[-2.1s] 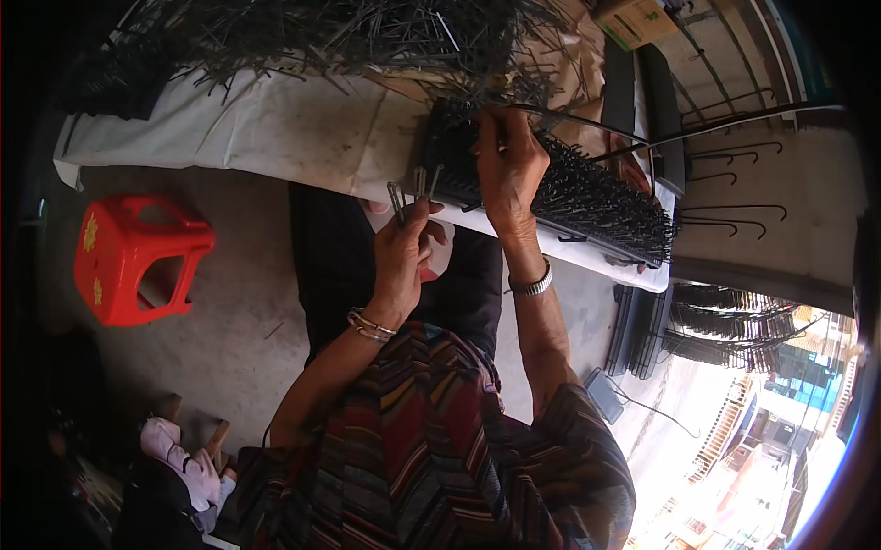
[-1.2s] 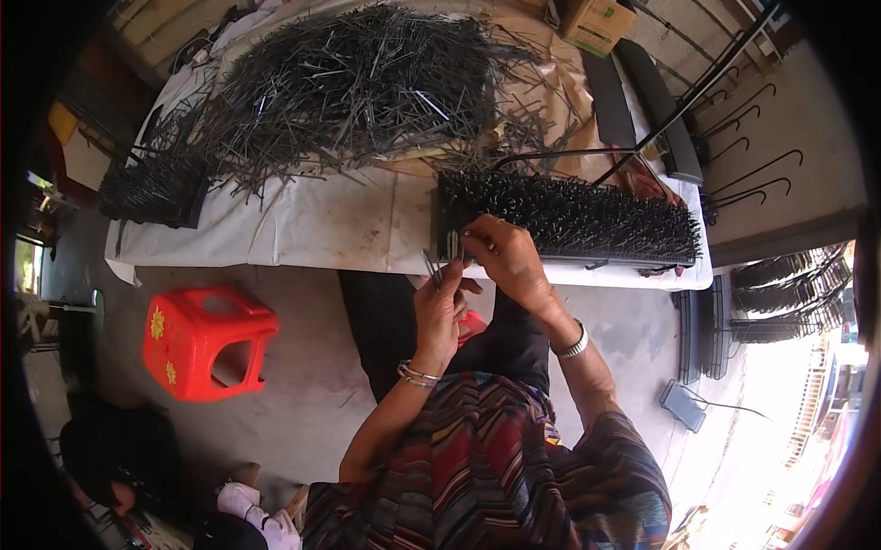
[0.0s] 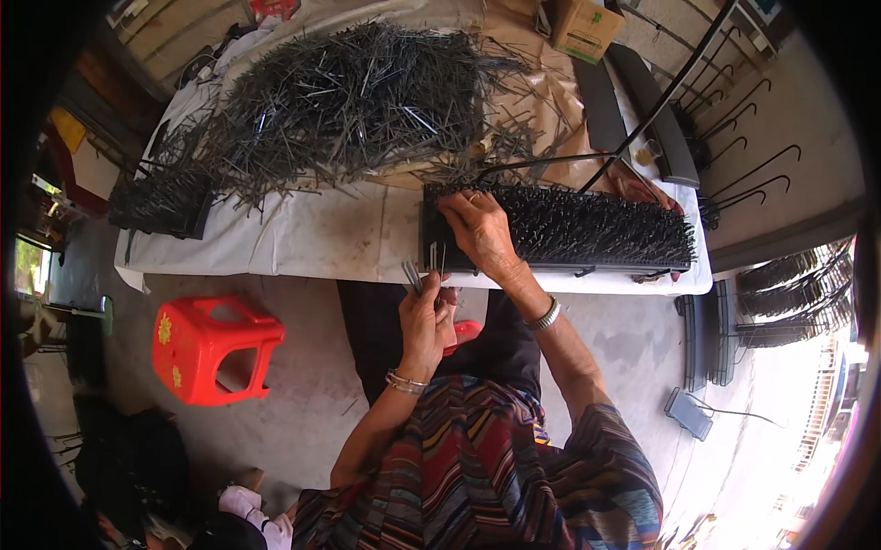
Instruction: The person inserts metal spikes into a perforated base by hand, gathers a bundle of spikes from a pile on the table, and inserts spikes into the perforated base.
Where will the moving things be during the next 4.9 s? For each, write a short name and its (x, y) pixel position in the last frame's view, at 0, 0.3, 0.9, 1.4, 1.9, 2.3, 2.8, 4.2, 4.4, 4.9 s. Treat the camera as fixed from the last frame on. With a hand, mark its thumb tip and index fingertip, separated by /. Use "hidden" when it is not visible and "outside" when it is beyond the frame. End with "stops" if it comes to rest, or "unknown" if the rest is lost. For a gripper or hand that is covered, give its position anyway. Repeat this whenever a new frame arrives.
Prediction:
left hand: (431, 273)/(447, 276) (428, 272)/(444, 276) (422, 280)/(442, 286) (432, 294)/(453, 303) (429, 273)/(449, 276) (443, 278)/(463, 281) (438, 276)/(459, 285) (438, 275)/(452, 276) stops
right hand: (445, 209)/(443, 202) (445, 207)/(443, 198) (610, 341)/(613, 4) unknown

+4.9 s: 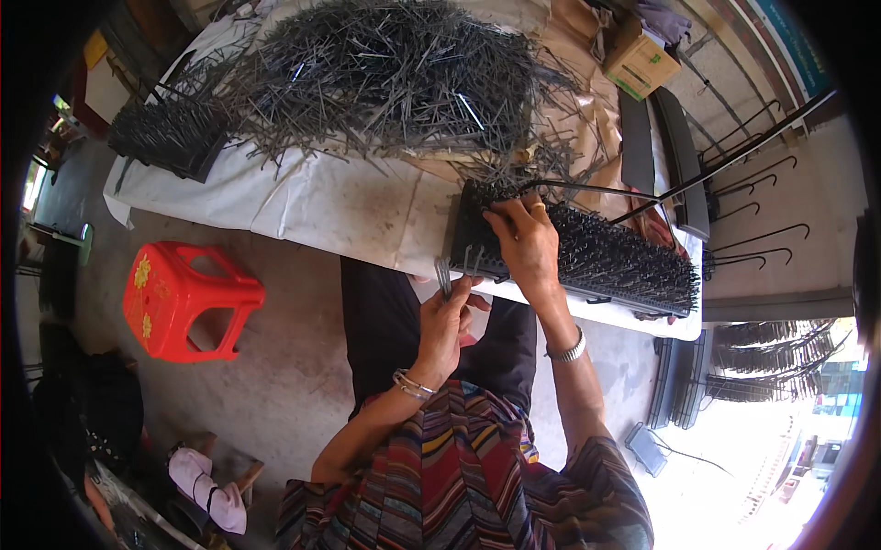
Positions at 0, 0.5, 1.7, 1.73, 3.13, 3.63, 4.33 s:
left hand: (466, 278)/(479, 282) (462, 273)/(476, 277) (477, 271)/(490, 287) (476, 273)/(490, 288) (480, 287)/(495, 301) (472, 282)/(489, 301) (479, 287)/(501, 296)
right hand: (493, 215)/(498, 207) (525, 221)/(527, 218) (536, 213)/(536, 209) (535, 214)/(534, 209) (508, 246)/(512, 241) (532, 224)/(535, 220) (522, 218)/(525, 215)

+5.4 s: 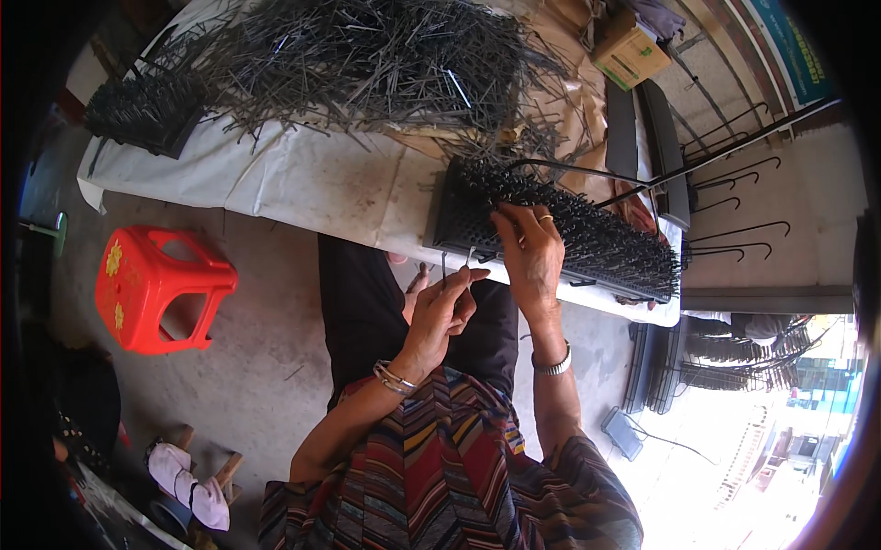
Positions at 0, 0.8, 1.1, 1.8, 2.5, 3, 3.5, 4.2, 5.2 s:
single metal spike: hidden hidden hidden hidden (488, 227) (479, 189) hidden hidden hidden
left hand: (465, 270)/(486, 279) (467, 276)/(483, 287) (443, 266)/(462, 281) (458, 274)/(477, 291) (452, 258)/(476, 271) (454, 263)/(475, 286) (458, 262)/(477, 286) (467, 264)/(483, 288) (442, 278)/(456, 284)
right hand: (500, 218)/(504, 208) (482, 263)/(481, 260) (521, 230)/(525, 230) (503, 203)/(505, 203) (506, 218)/(506, 215) (502, 187)/(503, 181) (471, 191)/(474, 188) (475, 239)/(472, 226) (492, 187)/(494, 178)

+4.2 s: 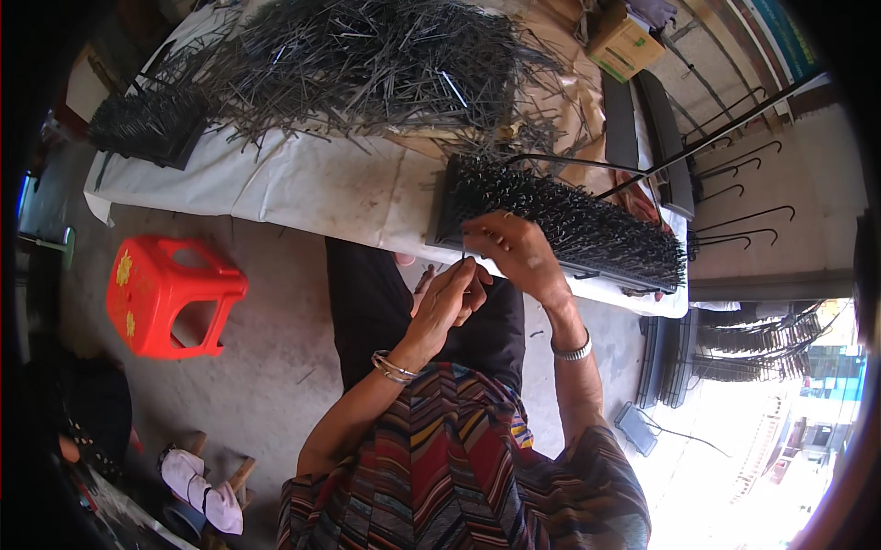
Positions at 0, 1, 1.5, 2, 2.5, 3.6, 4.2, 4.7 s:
left hand: (470, 259)/(487, 283) (447, 275)/(461, 280) (430, 260)/(448, 267) (354, 177)/(358, 173) (260, 139)/(247, 145) (298, 108)/(291, 125) (312, 103)/(313, 110) (313, 105)/(315, 111)
right hand: (477, 234)/(474, 222) (492, 183)/(493, 174) (482, 193)/(481, 178) (437, 135)/(436, 132) (318, 95)/(328, 91) (315, 108)/(320, 88) (335, 115)/(338, 92) (383, 119)/(365, 98)

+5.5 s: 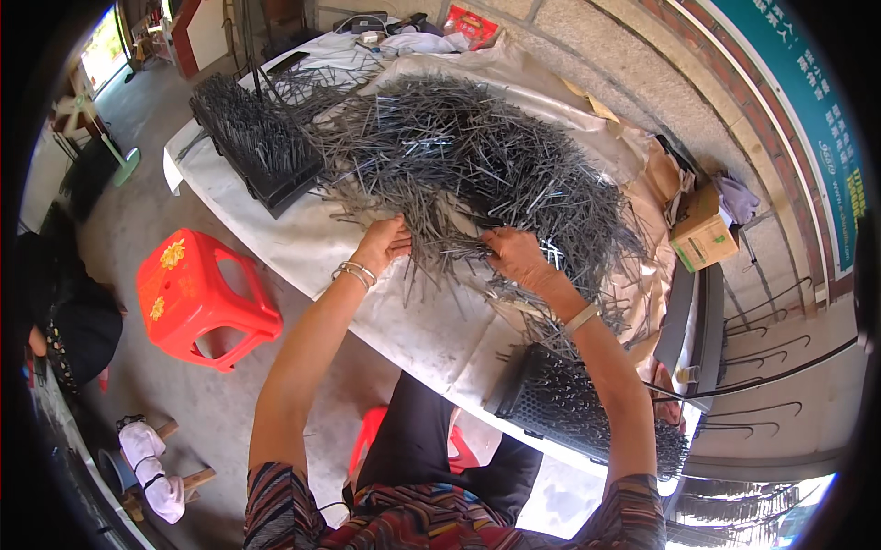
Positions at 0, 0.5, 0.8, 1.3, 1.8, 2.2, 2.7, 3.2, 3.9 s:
large bundle of metal spikes: hidden hidden hidden hidden hidden hidden (441, 247) (446, 238) (470, 271)
left hand: (404, 210)/(407, 225) (410, 222)/(415, 227) (424, 209)/(424, 220) (427, 200)/(419, 215) (434, 220)/(432, 226) (413, 239)/(415, 240) (431, 231)/(431, 236) (443, 211)/(445, 223) (465, 218)/(464, 226)
right hand: (490, 257)/(485, 241) (444, 210)/(458, 212) (465, 217)/(468, 216) (437, 225)/(448, 219) (455, 226)/(460, 225) (461, 224)/(454, 201) (455, 240)/(456, 223) (438, 242)/(450, 230) (485, 257)/(469, 247)

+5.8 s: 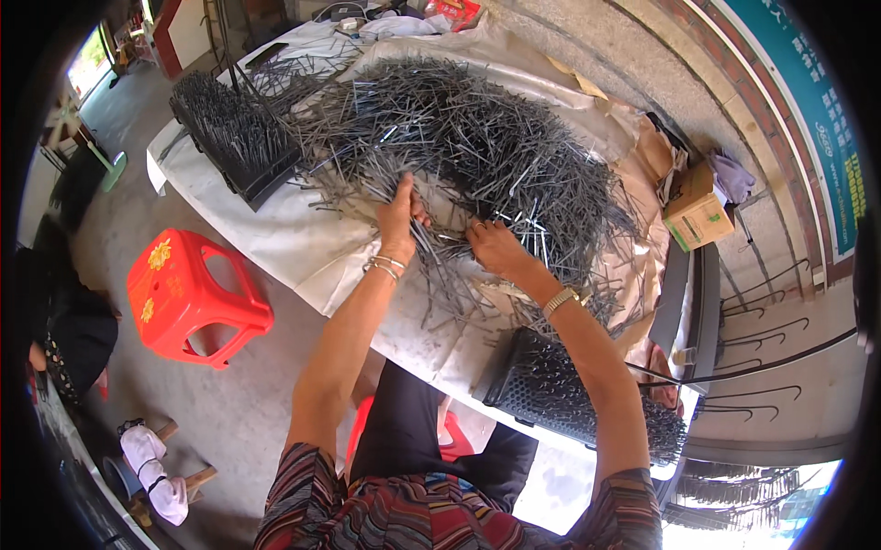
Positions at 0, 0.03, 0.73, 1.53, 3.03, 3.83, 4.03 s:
large bundle of metal spikes: (418, 230) (414, 227) (422, 214) (435, 190) (404, 176) (425, 218) (453, 223)
left hand: (414, 177)/(417, 200) (406, 172)/(411, 195) (407, 170)/(420, 191) (417, 171)/(451, 190) (424, 192)/(423, 193) (443, 243)/(426, 225) (460, 250)/(445, 229)
right hand: (480, 247)/(473, 233) (479, 246)/(472, 233) (462, 201)/(471, 192) (442, 186)/(455, 189) (440, 296)/(451, 253) (394, 236)/(449, 200) (431, 218)/(445, 210)

